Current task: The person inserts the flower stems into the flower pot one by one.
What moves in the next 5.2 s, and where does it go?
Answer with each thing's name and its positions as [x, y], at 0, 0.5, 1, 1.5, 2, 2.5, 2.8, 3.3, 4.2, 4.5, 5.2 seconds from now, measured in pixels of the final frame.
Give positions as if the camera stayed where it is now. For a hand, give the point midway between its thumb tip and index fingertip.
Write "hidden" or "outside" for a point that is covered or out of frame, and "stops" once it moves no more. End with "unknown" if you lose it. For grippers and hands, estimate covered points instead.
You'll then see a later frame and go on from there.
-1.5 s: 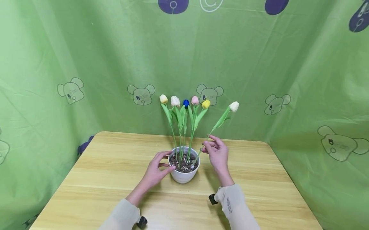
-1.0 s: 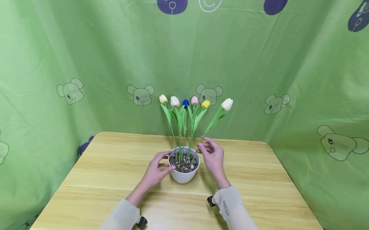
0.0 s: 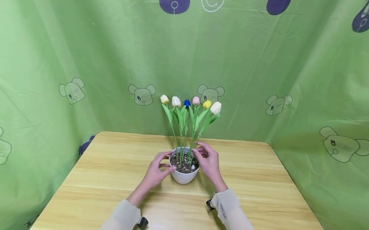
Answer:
white artificial tulip: [204, 127] [203, 129] [201, 132] [200, 132] [201, 130] [199, 128] [198, 129] [196, 129] [196, 128] [196, 128] [199, 136]
right hand: [204, 147] [203, 148] [202, 150] [201, 151] [201, 150] [200, 148] [199, 149] [198, 150] [198, 148] [199, 148] [199, 156]

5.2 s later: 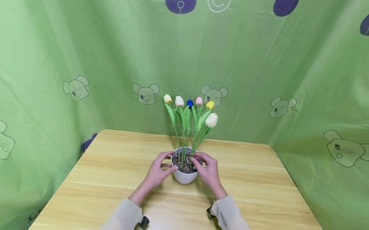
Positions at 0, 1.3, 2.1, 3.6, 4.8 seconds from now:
white artificial tulip: [202, 136] [204, 148] [200, 145] [215, 168] [227, 164]
left hand: [185, 159] [185, 159] [185, 159] [184, 159] [171, 157]
right hand: [201, 157] [200, 164] [197, 166] [199, 169] [236, 167]

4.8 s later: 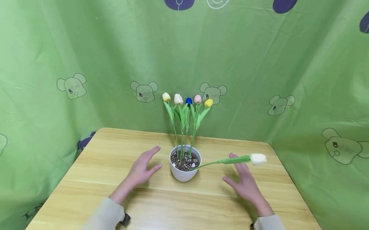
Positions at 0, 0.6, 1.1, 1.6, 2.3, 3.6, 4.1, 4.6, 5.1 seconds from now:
white artificial tulip: [226, 162] [205, 150] [205, 150] [211, 174] [208, 170] [212, 137] [210, 141] [205, 138] [203, 137]
left hand: [169, 155] [131, 153] [130, 154] [174, 156] [185, 159] stops
right hand: [235, 165] [256, 167] [248, 163] [218, 175] [217, 175] [216, 143] [215, 147] [211, 148] [208, 149]

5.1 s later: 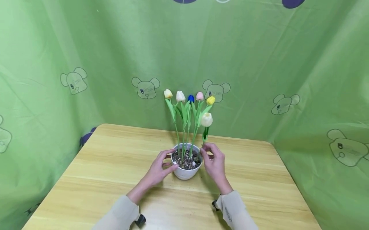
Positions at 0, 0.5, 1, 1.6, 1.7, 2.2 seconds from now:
white artificial tulip: [205, 136] [205, 137] [196, 139] [194, 144] [194, 143] hidden
right hand: [210, 148] [208, 147] [202, 150] stops

